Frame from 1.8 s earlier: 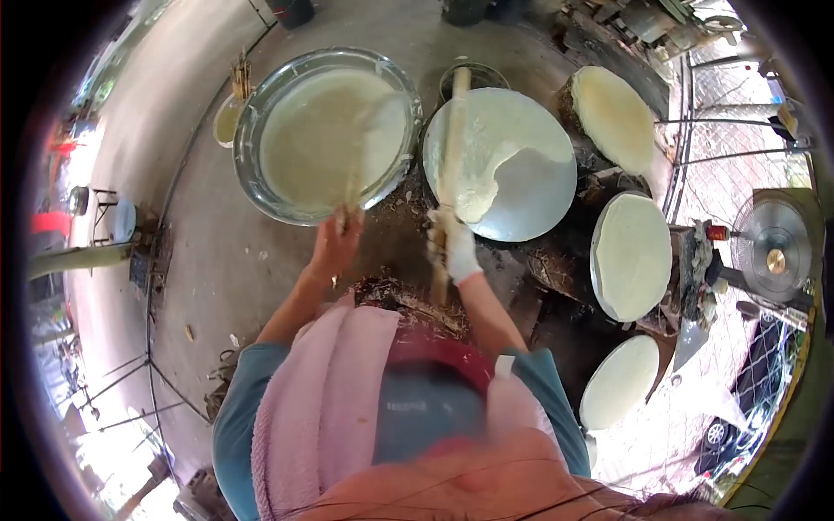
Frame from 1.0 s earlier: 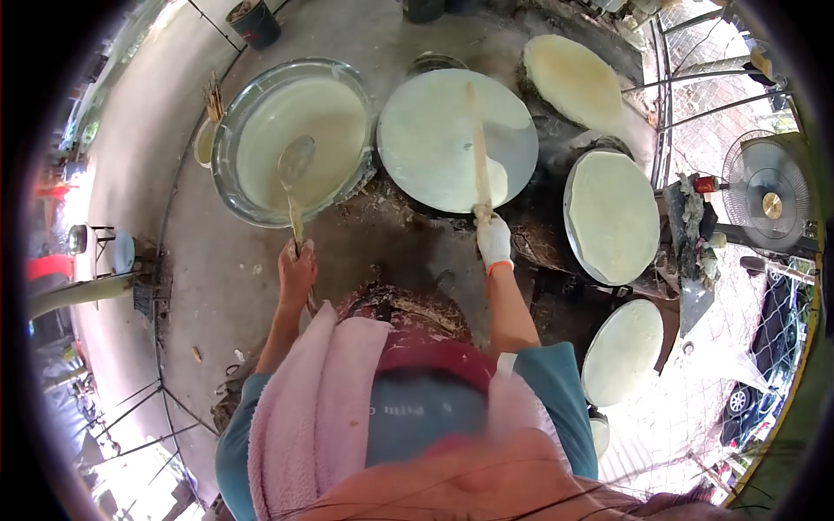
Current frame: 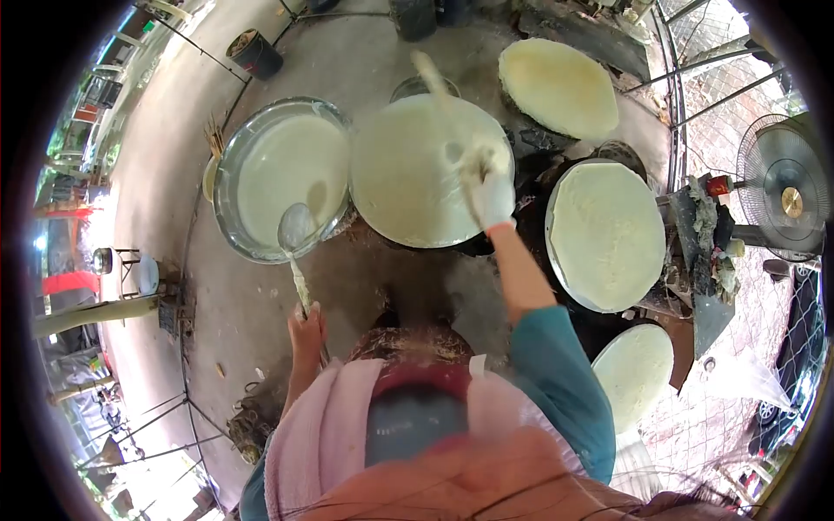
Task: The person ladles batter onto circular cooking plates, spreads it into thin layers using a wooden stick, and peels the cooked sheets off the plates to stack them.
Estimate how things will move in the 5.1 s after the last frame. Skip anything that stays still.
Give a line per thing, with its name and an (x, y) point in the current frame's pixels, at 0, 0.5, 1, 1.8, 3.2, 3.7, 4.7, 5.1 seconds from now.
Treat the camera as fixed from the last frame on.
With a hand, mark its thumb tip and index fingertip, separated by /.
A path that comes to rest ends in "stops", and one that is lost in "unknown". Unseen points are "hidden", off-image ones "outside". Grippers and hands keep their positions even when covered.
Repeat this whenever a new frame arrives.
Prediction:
metal ladle: (297, 267) (330, 241) (407, 150) (345, 182) (362, 160) (400, 141) (650, 248) (658, 185)
flat wooden spreading stick: (453, 124) (510, 215) (476, 227) (456, 228) (670, 15) (633, 112) (659, 297) (626, 285)
round pale cooked sheet: (607, 236) (607, 236) (607, 236) (607, 236) (627, 86) (559, 86) stops
left hand: (316, 302)/(315, 312) (346, 281)/(347, 291) (410, 168)/(405, 176) (323, 191)/(330, 196) (346, 181)/(367, 191) (389, 165)/(405, 171) (642, 263)/(632, 262) (632, 208)/(627, 192)
right hand: (470, 168)/(483, 161) (509, 255)/(505, 252) (492, 274)/(493, 262) (438, 261)/(436, 258) (671, 43)/(673, 40) (609, 112)/(612, 110) (626, 333)/(632, 332) (605, 309)/(603, 305)

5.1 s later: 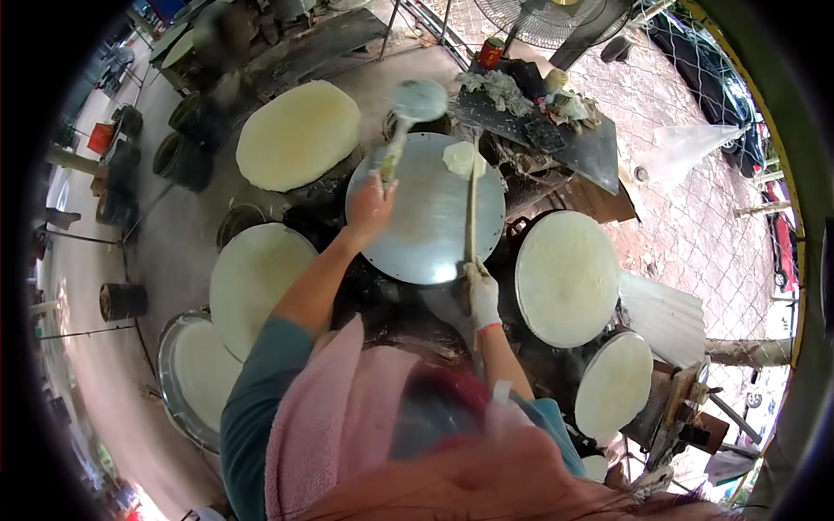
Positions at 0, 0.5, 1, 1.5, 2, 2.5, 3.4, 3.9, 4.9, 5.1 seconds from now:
metal ladle: (397, 141) (315, 225) (303, 244) (318, 271) (320, 287) (335, 241) (296, 297) (276, 316) (329, 323) (334, 313)
flat wooden spreading stick: (470, 228) (441, 208) (476, 188) (445, 198) (430, 215) (460, 204) (366, 261) (394, 257) (482, 211) (461, 237)
left hand: (395, 184)/(381, 176) (330, 276)/(327, 271) (323, 285)/(326, 297) (339, 302)/(342, 312) (343, 316)/(343, 325) (345, 265)/(336, 271) (305, 324)/(298, 318) (291, 351)/(290, 351) (358, 360)/(363, 369) (361, 351)/(366, 360)
right hand: (471, 266)/(470, 262) (459, 258)/(455, 259) (496, 230)/(490, 228) (481, 225)/(480, 231) (490, 233)/(480, 227) (503, 210)/(493, 202) (365, 272)/(363, 284) (396, 292)/(401, 293) (503, 262)/(506, 263) (493, 289)/(498, 273)

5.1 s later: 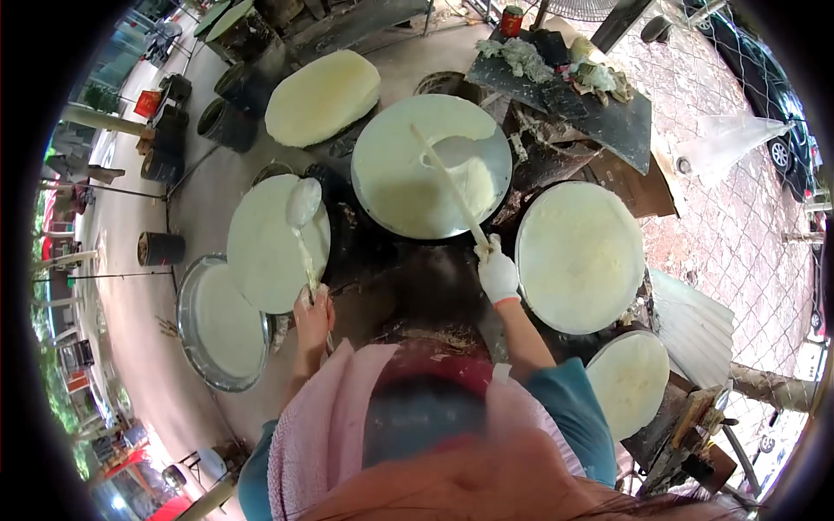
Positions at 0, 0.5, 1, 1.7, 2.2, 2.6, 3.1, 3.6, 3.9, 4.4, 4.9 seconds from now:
metal ladle: (302, 245) (286, 268) (317, 229) (394, 158) (370, 198) (360, 166) (472, 208) (515, 196) (553, 195) (623, 326) (638, 350)
flat wooden spreading stick: (455, 193) (459, 116) (506, 200) (476, 226) (406, 214) (424, 233) (665, 291) (673, 233) (717, 334) (666, 418) (674, 431)
round pale cooked sheet: (580, 257) (580, 257) (580, 257) (580, 257) (580, 257) (580, 257) (580, 260) (588, 259) (646, 292) (618, 390) (628, 412)
left hand: (323, 284)/(326, 294) (305, 304)/(310, 314) (336, 269)/(340, 282) (399, 175)/(397, 186) (380, 207)/(379, 214) (334, 181)/(347, 189) (437, 245)/(442, 223) (487, 205)/(503, 222) (528, 200)/(537, 217) (601, 329)/(606, 340) (625, 349)/(621, 362)
right hand: (483, 250)/(493, 235) (476, 141)/(485, 129) (508, 239)/(505, 234) (488, 273)/(492, 259) (408, 275)/(411, 267) (438, 294)/(443, 282) (624, 315)/(639, 313) (629, 290)/(649, 280) (686, 345)/(692, 340) (626, 435)/(634, 436) (630, 448)/(643, 452)

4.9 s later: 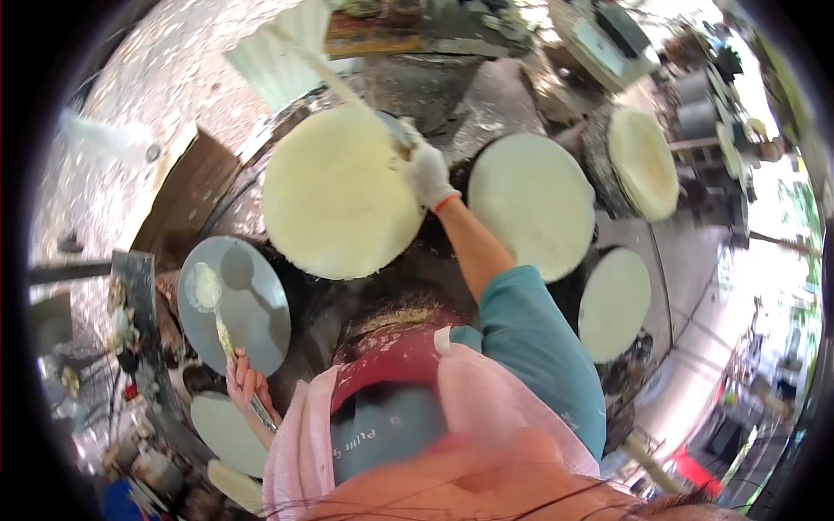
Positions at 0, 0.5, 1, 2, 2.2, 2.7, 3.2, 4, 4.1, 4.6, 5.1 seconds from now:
metal ladle: (220, 328) (266, 278) (413, 262) (391, 281) (367, 281) (411, 351) (429, 443) outside (414, 520) (453, 505) outside
flat wooden spreading stick: (349, 95) (607, 152) (604, 167) (599, 113) (680, 118) (647, 113) (625, 168) (417, 489) (417, 486) (455, 487) (451, 516)
round pale cooked sheet: (344, 193) (484, 180) (518, 209) (545, 206) (588, 197) (661, 162) (642, 158) stops
left hand: (224, 358)/(237, 349) (261, 307)/(274, 302) (401, 302)/(420, 296) (384, 317)/(405, 312) (364, 312)/(382, 310) (414, 375)/(428, 366) (438, 454)/(452, 455) (436, 519)/(438, 517) (428, 516)/(431, 514) (460, 503)/(463, 499) outside
right hand: (394, 163)/(405, 125) (567, 191)/(579, 175) (587, 228)/(592, 216) (618, 199)/(617, 180) (675, 189)/(674, 170) (679, 165)/(678, 155) (635, 189)/(633, 182) (449, 479)/(434, 480) (451, 477)/(436, 477) (478, 479)/(468, 471) (490, 491)/(474, 495)

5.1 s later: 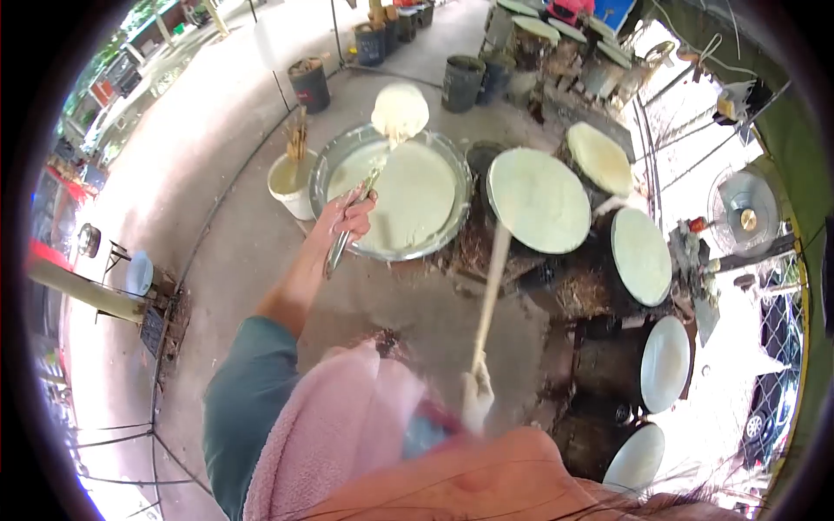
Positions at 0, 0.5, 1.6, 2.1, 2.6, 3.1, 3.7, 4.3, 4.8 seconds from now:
metal ladle: (378, 164) (488, 155) (690, 381) (706, 324) (688, 307) (684, 305) (679, 310) (666, 308) (673, 321)
flat wooden spreading stick: (491, 300) (568, 329) (674, 408) (680, 393) (681, 372) (681, 372) (683, 369) (681, 378) (681, 366)
left hand: (358, 187)/(371, 200) (473, 174)/(468, 192) (684, 387)/(679, 386) (691, 332)/(693, 329) (679, 315)/(674, 312) (675, 317)/(671, 317) (671, 324)/(667, 326) (659, 322)/(654, 319) (665, 325)/(662, 319)
right hand: (469, 374)/(484, 356) (526, 382)/(534, 377) (654, 420)/(652, 424) (662, 397)/(658, 396) (671, 382)/(665, 381) (670, 400)/(668, 398) (676, 398)/(672, 396) (683, 400)/(679, 397) (676, 400)/(674, 397)

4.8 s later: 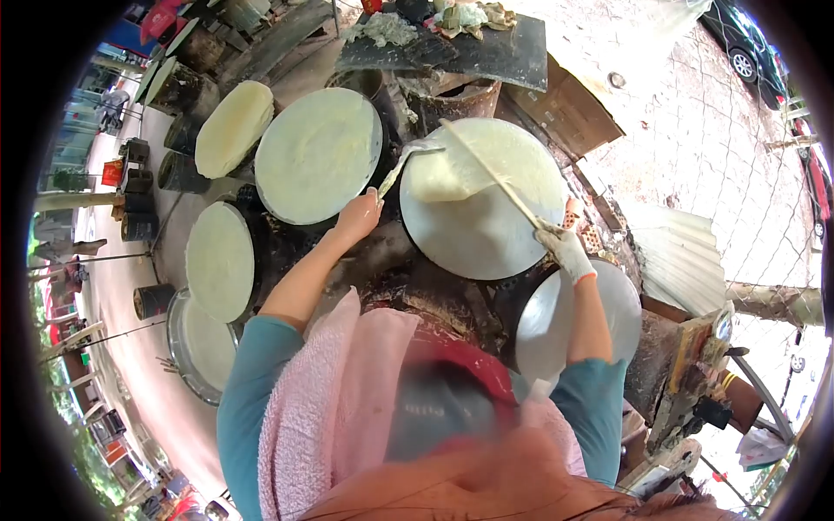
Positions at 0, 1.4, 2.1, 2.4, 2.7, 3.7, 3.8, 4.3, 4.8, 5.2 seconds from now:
metal ladle: (395, 172) (307, 204) (342, 229) (337, 233) (348, 228) (488, 183) (476, 194) (430, 189) (607, 342) (617, 358)
flat wooden spreading stick: (498, 182) (461, 223) (470, 246) (556, 186) (528, 211) (503, 282) (462, 271) (465, 233) (583, 391) (594, 397)
left hand: (381, 201)/(371, 200) (298, 251)/(295, 249) (335, 275)/(330, 283) (332, 280)/(328, 285) (340, 274)/(338, 281) (479, 198)/(472, 203) (464, 209)/(460, 216) (424, 189)/(425, 200) (593, 345)/(580, 352) (602, 371)/(595, 365)
right hand: (538, 234)/(536, 226) (441, 282)/(447, 290) (475, 310)/(495, 302) (543, 239)/(559, 240) (499, 277)/(514, 270) (461, 328)/(472, 322) (428, 305)/(433, 298) (433, 288)/(435, 280) (523, 414)/(536, 412) (547, 421)/(554, 420)

